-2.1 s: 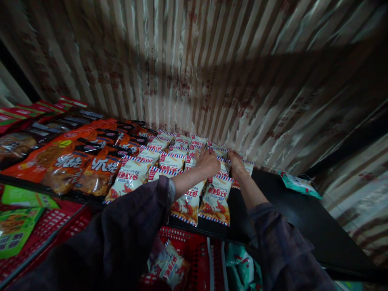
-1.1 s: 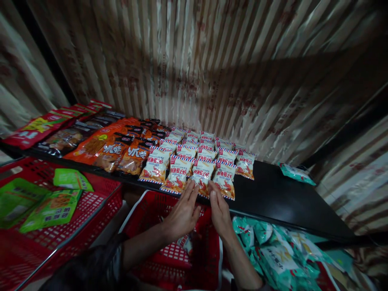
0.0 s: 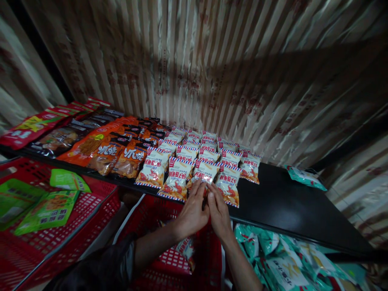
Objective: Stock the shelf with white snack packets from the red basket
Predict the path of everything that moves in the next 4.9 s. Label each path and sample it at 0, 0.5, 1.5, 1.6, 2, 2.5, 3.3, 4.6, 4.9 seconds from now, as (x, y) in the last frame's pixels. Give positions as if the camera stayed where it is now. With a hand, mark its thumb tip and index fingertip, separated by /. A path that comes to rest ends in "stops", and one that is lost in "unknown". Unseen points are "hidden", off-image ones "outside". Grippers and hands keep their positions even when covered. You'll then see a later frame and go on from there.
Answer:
left hand: (206, 202)/(206, 183) (205, 202)/(209, 185) (203, 203)/(207, 188) (204, 204)/(208, 188) (203, 203)/(210, 189) (202, 204)/(210, 190) (176, 196)/(182, 180) (176, 192)/(181, 177) (176, 193)/(180, 176)
right hand: (210, 193)/(205, 184) (210, 193)/(208, 182) (224, 198)/(220, 191) (225, 198)/(221, 192) (223, 198)/(226, 185) (222, 198)/(228, 183) (195, 207)/(197, 188) (178, 192)/(186, 176) (178, 194)/(186, 177)

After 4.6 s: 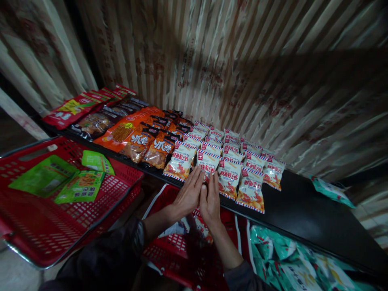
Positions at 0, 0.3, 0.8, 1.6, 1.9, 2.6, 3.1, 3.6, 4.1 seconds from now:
left hand: (200, 186)/(205, 172) (200, 187)/(206, 172) (202, 186)/(206, 170) (201, 184)/(211, 171) (199, 183)/(213, 171) (208, 186)/(214, 170) (207, 184)/(214, 170) (206, 184)/(214, 170) (208, 211)/(223, 206)
right hand: (204, 187)/(211, 172) (204, 188)/(210, 173) (213, 192)/(220, 176) (220, 194)/(218, 179) (219, 194)/(216, 183) (231, 193)/(240, 179) (243, 189)/(254, 179) (246, 187)/(258, 178) (220, 227)/(222, 209)

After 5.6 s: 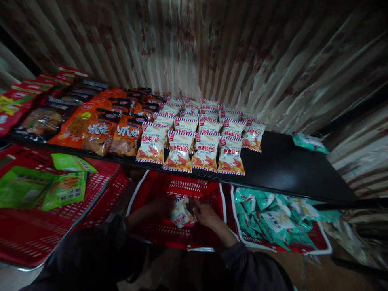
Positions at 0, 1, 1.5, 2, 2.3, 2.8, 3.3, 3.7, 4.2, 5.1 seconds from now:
white snack packet with striped edges: (181, 213) (175, 214) (177, 213) (179, 212) (181, 213) (184, 208) (183, 208) (184, 206) (187, 204) (185, 208)
left hand: (171, 205)/(175, 200) (165, 200)/(166, 201) (166, 208)/(172, 202) unknown
right hand: (194, 208)/(191, 198) (192, 214)/(190, 204) (192, 217)/(189, 207) (192, 218)/(186, 206) (190, 216)/(185, 201) (186, 212)/(185, 200) (183, 219)/(187, 193) (184, 217)/(187, 192) (185, 209)/(189, 192) (195, 195)/(195, 192)

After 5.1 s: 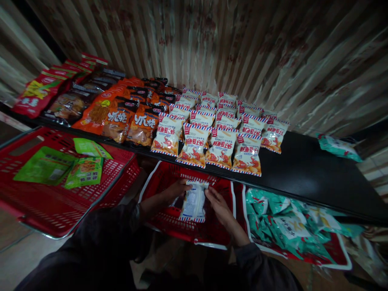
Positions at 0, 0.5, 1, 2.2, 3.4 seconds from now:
white snack packet with striped edges: (194, 201) (196, 203) (199, 194) (196, 188) (194, 193)
left hand: (196, 188)/(195, 188) (197, 185)/(194, 189) (193, 186)/(193, 189) (187, 181)/(186, 179) (185, 179)/(185, 182)
right hand: (206, 190)/(204, 187) (208, 188)/(207, 191) (217, 186)/(216, 188) (205, 196)/(209, 198) (206, 197)/(210, 200)

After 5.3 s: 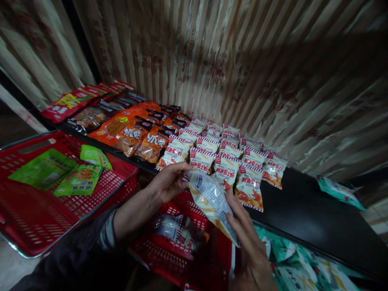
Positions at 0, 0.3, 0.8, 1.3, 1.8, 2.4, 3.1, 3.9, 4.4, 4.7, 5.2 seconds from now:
white snack packet with striped edges: (212, 202) (226, 199) (229, 194) (216, 196) (212, 188) (230, 185) (224, 186) (225, 183) (234, 189) (241, 189) (250, 187)
right hand: (223, 254)/(227, 213) (239, 218)/(247, 197) (249, 203)/(240, 195) (231, 209)/(224, 204) (224, 216)/(225, 216) (234, 212)/(236, 215) (224, 212)/(224, 211) (235, 209)/(234, 208) (244, 219)/(244, 216) (251, 223)/(253, 221) (265, 221)/(264, 214)

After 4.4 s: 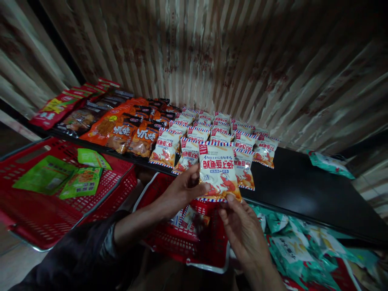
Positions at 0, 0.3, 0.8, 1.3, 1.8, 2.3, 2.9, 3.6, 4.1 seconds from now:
white snack packet with striped edges: (218, 171) (223, 170) (232, 167) (211, 181) (203, 176) (210, 181) (209, 187) (212, 194) (218, 194)
left hand: (217, 187)/(217, 171) (220, 191)/(219, 173) (212, 180)/(206, 160) (211, 172)/(211, 184) (186, 156)/(194, 159) (198, 164)/(201, 168) (200, 165)/(197, 164) (192, 165)/(190, 171) (198, 167)/(195, 173)
right hand: (226, 196)/(229, 194) (233, 198)/(237, 197) (247, 195)/(248, 190) (230, 214)/(224, 205) (231, 214)/(231, 199) (234, 193)/(233, 191) (236, 195)/(237, 195) (241, 196)/(239, 194) (251, 190)/(255, 180)

